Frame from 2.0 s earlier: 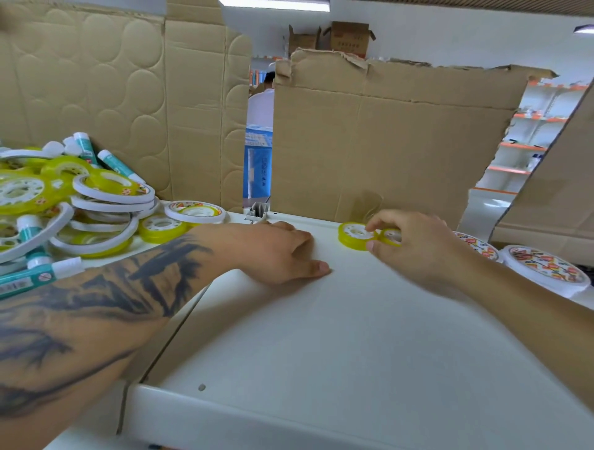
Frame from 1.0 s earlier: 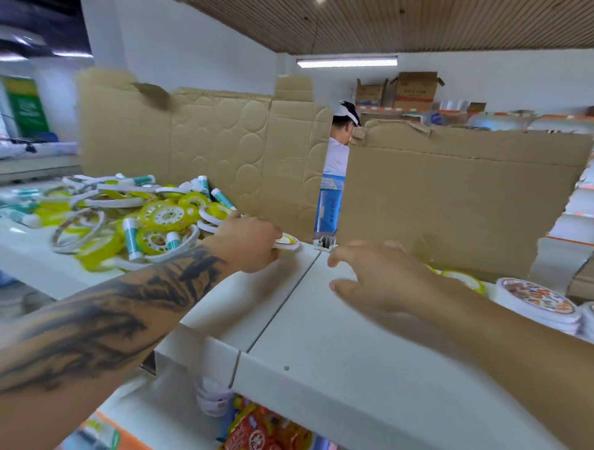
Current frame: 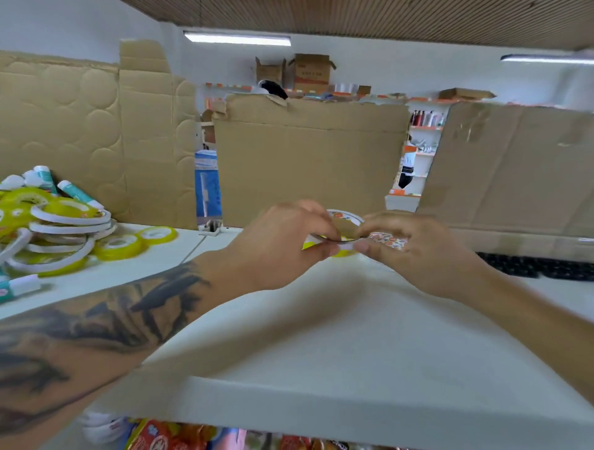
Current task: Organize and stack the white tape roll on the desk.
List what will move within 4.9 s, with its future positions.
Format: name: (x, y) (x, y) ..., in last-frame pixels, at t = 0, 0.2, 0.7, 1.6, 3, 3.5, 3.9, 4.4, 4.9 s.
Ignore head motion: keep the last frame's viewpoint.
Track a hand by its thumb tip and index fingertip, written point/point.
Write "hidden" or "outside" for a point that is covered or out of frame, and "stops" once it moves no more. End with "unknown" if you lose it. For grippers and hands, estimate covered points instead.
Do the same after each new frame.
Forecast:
white tape roll: (339, 226) (389, 224) (391, 237) hidden hidden (387, 241) stops
white tape roll: (71, 215) (71, 215) (71, 215) (71, 215) (279, 208) (431, 220) (446, 243) (442, 248) (442, 247)
left hand: (336, 244)/(339, 243) (368, 251)/(376, 216) (366, 292)/(360, 275) (287, 269)/(271, 264) (282, 220)/(279, 220) (404, 257)/(402, 221) (406, 321)/(399, 287) (405, 323)/(397, 290) (285, 273)/(271, 272)
right hand: (356, 244)/(353, 239) (409, 237)/(408, 234) (407, 247)/(405, 248) (329, 252)/(321, 229) (290, 217)/(292, 213) (451, 238)/(451, 237) (462, 255)/(463, 256) (462, 263)/(458, 261) (345, 247)/(337, 225)

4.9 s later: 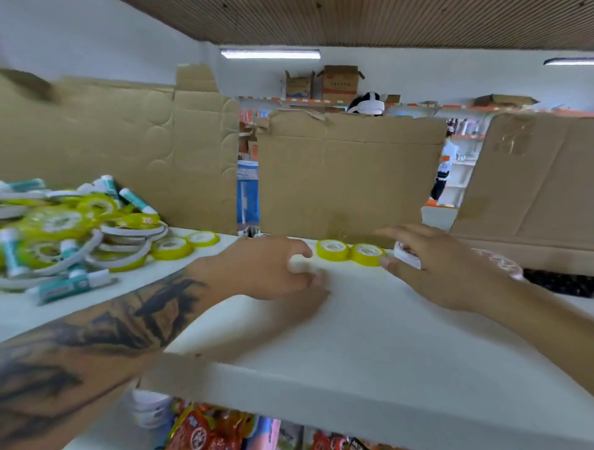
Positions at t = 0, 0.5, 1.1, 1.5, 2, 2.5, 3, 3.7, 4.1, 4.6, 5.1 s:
small yellow tape roll: (171, 245) (177, 245) (196, 244) (238, 242) (306, 243) (351, 230) (363, 246) stops
small yellow tape roll: hidden hidden hidden hidden (247, 271) (247, 271) (247, 271) (250, 270) (277, 261) (320, 230) (329, 243)
left hand: (323, 279)/(308, 278) (164, 249)/(162, 239) (195, 252)/(183, 250) (240, 253)/(228, 248) (318, 262)/(308, 230) (334, 261)/(326, 227) (341, 306)/(345, 278) (252, 298)/(261, 255) (272, 278)/(281, 249) (302, 277)/(293, 251) (307, 291)/(296, 260)
right hand: (382, 257)/(373, 235) (253, 270)/(251, 248) (257, 283)/(255, 261) (281, 264)/(282, 256) (319, 252)/(314, 236) (357, 247)/(365, 242) (368, 256)/(378, 252) (323, 255)/(325, 248) (289, 277)/(291, 262) (326, 244)/(330, 237) (334, 249)/(339, 245)

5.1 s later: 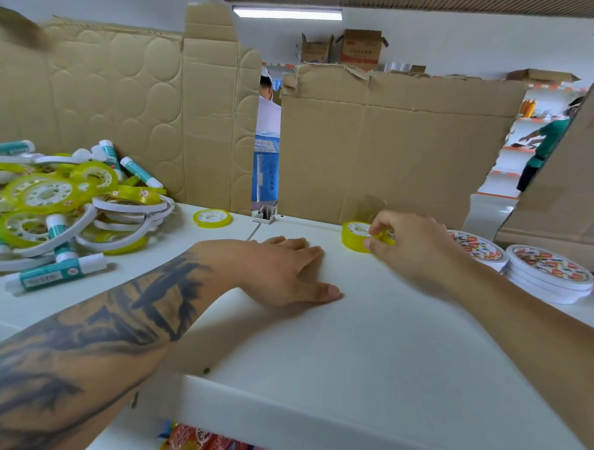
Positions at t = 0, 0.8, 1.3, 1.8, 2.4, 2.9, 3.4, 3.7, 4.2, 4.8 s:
small yellow tape roll: (135, 194) (140, 194) (143, 195) (246, 199) (393, 212) (401, 233) (400, 229) (342, 225) (310, 232) (306, 232)
left hand: (337, 290)/(320, 248) (180, 209)/(169, 198) (137, 188)/(139, 195) (257, 197)/(249, 200) (361, 242)/(358, 212) (342, 294)/(341, 259) (343, 293)/(340, 258) (308, 279)/(301, 255) (259, 287)/(259, 264) (211, 221)/(200, 226)
right hand: (365, 238)/(371, 233) (296, 266)/(292, 241) (290, 275)/(285, 248) (307, 230)/(307, 214) (399, 223)/(402, 220) (408, 236)/(412, 235) (405, 230)/(408, 229) (345, 224)/(347, 221) (314, 232)/(319, 237) (277, 252)/(276, 242)

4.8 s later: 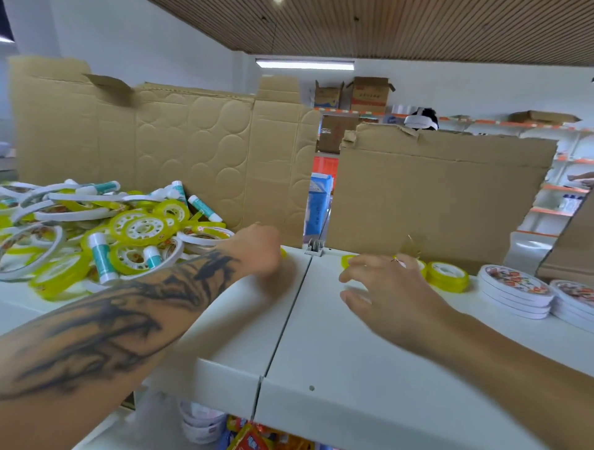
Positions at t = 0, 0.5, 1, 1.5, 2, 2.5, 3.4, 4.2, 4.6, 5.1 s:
small yellow tape roll: (278, 252) (363, 256) (440, 243) (446, 267) stops
white tape roll: (206, 235) (206, 235) (206, 235) (206, 235) (206, 235) (214, 235) (381, 227) (557, 254) (534, 276) (533, 276)
left hand: (272, 253)/(264, 258) (370, 271)/(355, 246) (390, 290)/(375, 256) (388, 320)/(375, 294) (348, 275)/(335, 259) (221, 242)/(207, 235) (376, 249)/(372, 242) (507, 352)/(485, 305) (493, 361)/(479, 321) (491, 362)/(478, 322)
right hand: (343, 283)/(338, 273) (388, 269)/(384, 244) (447, 253)/(449, 251) (455, 269)/(460, 271) (452, 272)/(454, 267) (329, 278)/(331, 270) (410, 255)/(404, 223) (557, 275)/(566, 267) (542, 295)/(544, 288) (546, 290)/(541, 282)

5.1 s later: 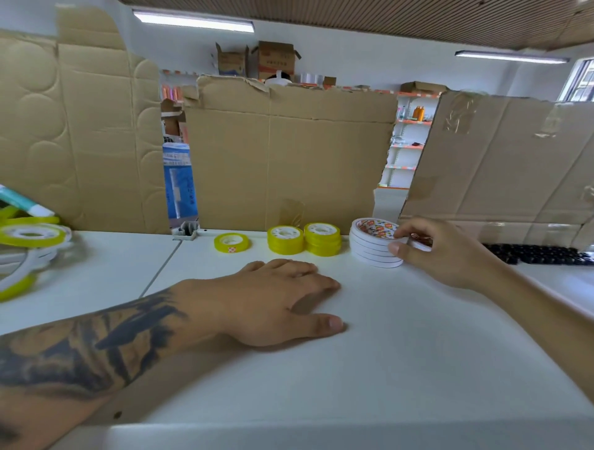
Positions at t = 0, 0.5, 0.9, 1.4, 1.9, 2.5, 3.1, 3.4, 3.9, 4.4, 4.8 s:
small yellow tape roll: (32, 235) (32, 235) (39, 233) (47, 230) (144, 219) (273, 187) (283, 229) stops
white tape roll: hidden hidden hidden hidden hidden outside outside outside outside outside (12, 226)
left hand: (340, 322)/(340, 282) (190, 238)/(187, 223) (68, 235)/(56, 209) (61, 234)/(46, 218) (137, 189)/(127, 189) (226, 235)/(228, 241) (224, 297)/(237, 264) (223, 298)/(236, 267) (79, 238)/(48, 217) (29, 254)/(40, 233) (20, 199)/(70, 179)
right hand: (394, 240)/(394, 234) (318, 239)/(312, 214) (175, 254)/(175, 237) (215, 242)/(220, 240) (194, 234)/(196, 215) (270, 203)/(286, 197) (283, 236)/(295, 230) (284, 233)/(293, 228) (142, 295)/(145, 256) (152, 306)/(155, 271) (160, 286)/(163, 251)

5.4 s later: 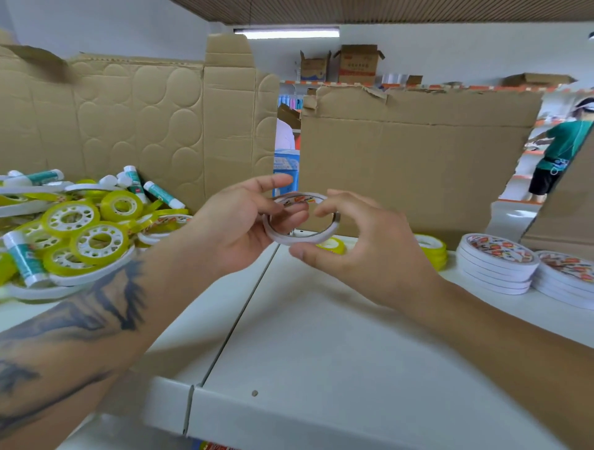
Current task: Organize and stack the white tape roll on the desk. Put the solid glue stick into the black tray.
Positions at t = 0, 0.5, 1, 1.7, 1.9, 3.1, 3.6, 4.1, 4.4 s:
white tape roll: (301, 218) (448, 213) (586, 257) (580, 266) (585, 267) stops
green and white glue stick: hidden hidden hidden hidden hidden (23, 309) (21, 318) (163, 215) (432, 190)
left hand: (282, 216)/(292, 185) (404, 239)/(405, 215) (418, 363)/(437, 310) (416, 361)/(432, 310) (415, 360)/(433, 310) (122, 296)/(97, 264) (94, 304)/(93, 289) (205, 177)/(207, 191) (393, 165)/(386, 184)
right hand: (294, 251)/(309, 216) (447, 238)/(465, 223) (592, 273)/outside (580, 285)/(580, 265) (570, 267)/(574, 243) (158, 297)/(152, 257) (155, 317)/(153, 282) (195, 231)/(216, 206) (386, 203)/(404, 193)

